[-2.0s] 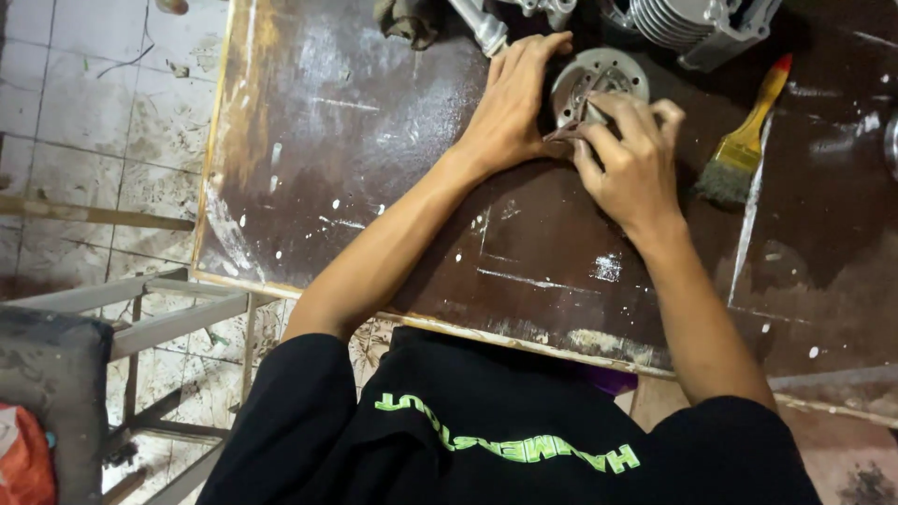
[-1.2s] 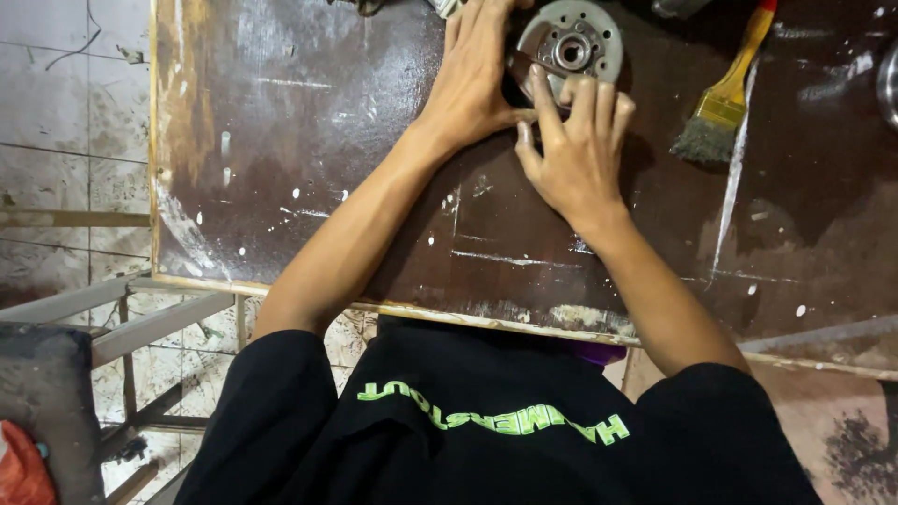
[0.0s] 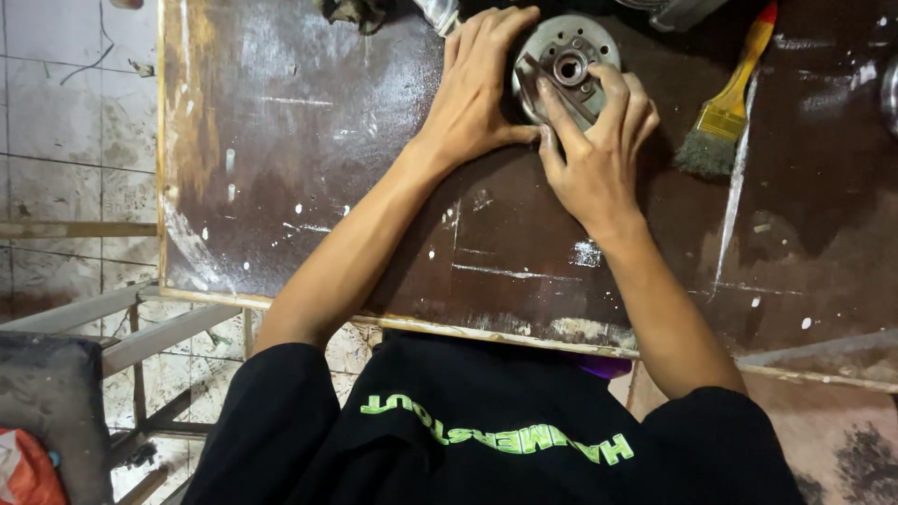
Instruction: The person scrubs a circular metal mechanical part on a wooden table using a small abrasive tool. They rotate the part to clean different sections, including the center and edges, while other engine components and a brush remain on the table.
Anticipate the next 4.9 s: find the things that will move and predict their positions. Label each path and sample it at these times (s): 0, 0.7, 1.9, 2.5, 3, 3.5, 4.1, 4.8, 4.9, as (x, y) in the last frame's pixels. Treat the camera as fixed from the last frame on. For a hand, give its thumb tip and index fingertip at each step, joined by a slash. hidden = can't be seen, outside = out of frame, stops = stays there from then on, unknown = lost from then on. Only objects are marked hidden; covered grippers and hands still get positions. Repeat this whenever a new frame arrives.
small folded piece of sandpaper: (544, 87) (590, 94) (597, 77) (609, 70) (552, 113) (534, 91) (539, 89) (548, 91) (558, 98)
left hand: (537, 133)/(527, 10) (537, 131)/(529, 18) (540, 134)/(518, 10) (539, 134)/(515, 14) (534, 130)/(517, 20) (535, 125)/(510, 27) (534, 128)/(510, 24) (533, 126)/(512, 16) (537, 127)/(520, 17)
right hand: (549, 140)/(546, 97) (586, 132)/(585, 106) (607, 110)/(604, 100) (600, 114)/(604, 80) (559, 145)/(557, 108) (537, 153)/(536, 106) (529, 157)/(547, 118) (535, 161)/(547, 111) (538, 156)/(552, 113)

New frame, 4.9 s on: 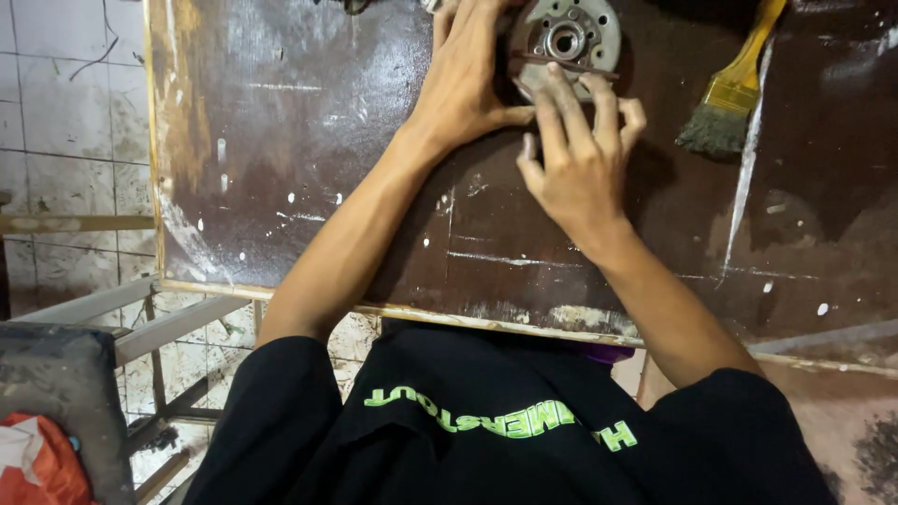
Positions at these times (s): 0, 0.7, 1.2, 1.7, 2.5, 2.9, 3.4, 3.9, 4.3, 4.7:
small folded piece of sandpaper: (556, 77) (603, 35) (589, 21) (577, 27) (570, 32) (568, 32) (569, 22) (565, 21) (566, 14) (564, 28)
left hand: (535, 108)/outside (530, 112)/outside (529, 125)/(556, 14) (542, 126)/(557, 20) (538, 123)/(550, 25) (541, 125)/(547, 33) (534, 119)/(541, 41) (537, 115)/(547, 30) stops
right hand: (536, 139)/(549, 93) (550, 115)/(586, 57) (528, 130)/(574, 47) (561, 100)/(610, 17) (565, 89)/(602, 35) (566, 94)/(613, 27) (556, 87)/(606, 26) (553, 97)/(600, 35) (552, 103)/(592, 41) (550, 92)/(591, 25)

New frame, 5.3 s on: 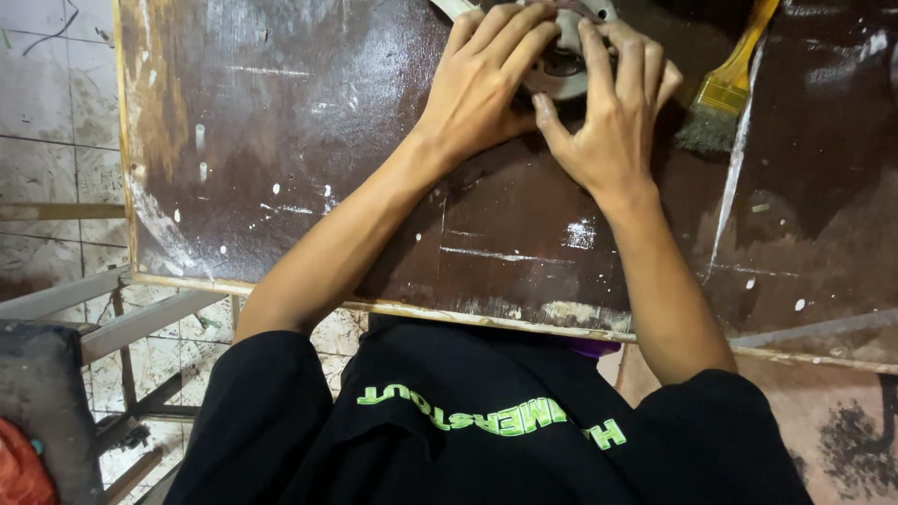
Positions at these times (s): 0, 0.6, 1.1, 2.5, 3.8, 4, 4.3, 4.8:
round metal flywheel with holes: (564, 46) (564, 49) (562, 48) (572, 42) (582, 30) (583, 47) stops
small folded piece of sandpaper: (567, 27) (570, 23) (573, 28) (573, 7) (582, 17) (590, 15) (588, 30) (592, 8)
left hand: (526, 108)/(548, 27) (537, 108)/(542, 32) (540, 112)/(544, 32) (549, 119)/(553, 8) (558, 110)/(552, 9) (567, 106)/(564, 5) (570, 113)/(572, 2) (558, 95)/(573, 2)
right hand: (549, 106)/(587, 34) (550, 100)/(593, 49) (551, 109)/(591, 61) (544, 100)/(602, 22) (555, 103)/(608, 17) (555, 101)/(604, 24) (555, 104)/(615, 13) (565, 98)/(606, 18)

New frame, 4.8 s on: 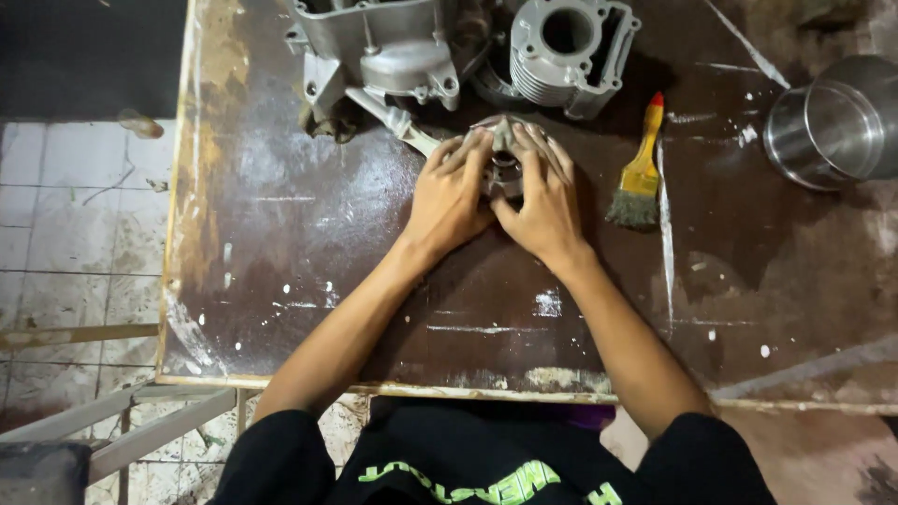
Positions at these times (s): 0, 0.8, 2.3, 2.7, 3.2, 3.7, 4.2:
small folded piece of sandpaper: (502, 135) (502, 142) (503, 155) (501, 150) (502, 138) (499, 131) (497, 130)
left hand: (491, 195)/(485, 133) (491, 200)/(482, 137) (487, 204)/(484, 150) (491, 199)/(483, 149) (496, 205)/(483, 142) (511, 221)/(477, 136) (509, 223)/(471, 142)
right hand: (497, 197)/(513, 140) (500, 194)/(520, 150) (501, 193)/(530, 162) (509, 192)/(526, 158) (518, 179)/(524, 148) (509, 183)/(523, 136) (499, 189)/(521, 139)

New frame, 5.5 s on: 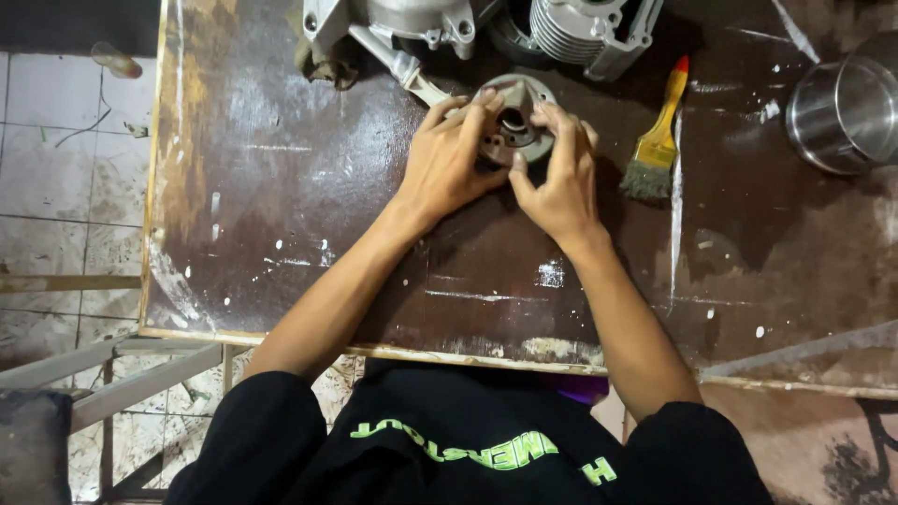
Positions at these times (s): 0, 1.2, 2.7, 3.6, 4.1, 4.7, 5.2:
small folded piece of sandpaper: (515, 95) (514, 111) (524, 122) (527, 114) (517, 115) (520, 126) (518, 116)
left hand: (506, 164)/(494, 93) (502, 169)/(508, 126) (516, 183)/(515, 131) (517, 188)/(517, 132) (522, 197)/(520, 125) (493, 139)/(481, 108) (498, 143)/(491, 109)
right hand: (521, 155)/(544, 101) (521, 160)/(522, 137) (533, 154)/(544, 125) (540, 149)/(542, 133) (535, 147)/(538, 141) (514, 145)/(532, 129) (519, 146)/(519, 98)

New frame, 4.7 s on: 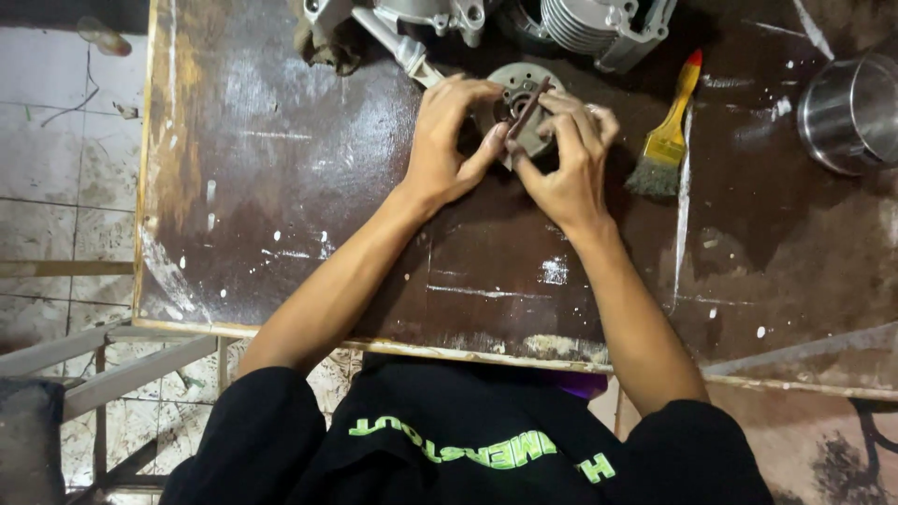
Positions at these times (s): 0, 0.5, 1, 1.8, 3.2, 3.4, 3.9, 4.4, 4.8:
small folded piece of sandpaper: (530, 115) (529, 105) (546, 123) (539, 115) (526, 111) (533, 83) (515, 93) (533, 92) (522, 93)
left hand: (504, 128)/(493, 95) (509, 133)/(503, 97) (503, 131)/(502, 98) (497, 137)/(492, 99) (486, 105)/(472, 77) (477, 93)/(462, 70) (477, 94)/(462, 81) (475, 94)/(462, 85) (475, 92)/(463, 89)
right hand: (524, 135)/(543, 119) (528, 136)/(531, 86) (524, 156)/(546, 109) (499, 152)/(533, 100) (506, 158)/(511, 96) (503, 139)/(511, 89) (504, 151)/(510, 100) (497, 144)/(510, 114) (497, 140)/(512, 86)

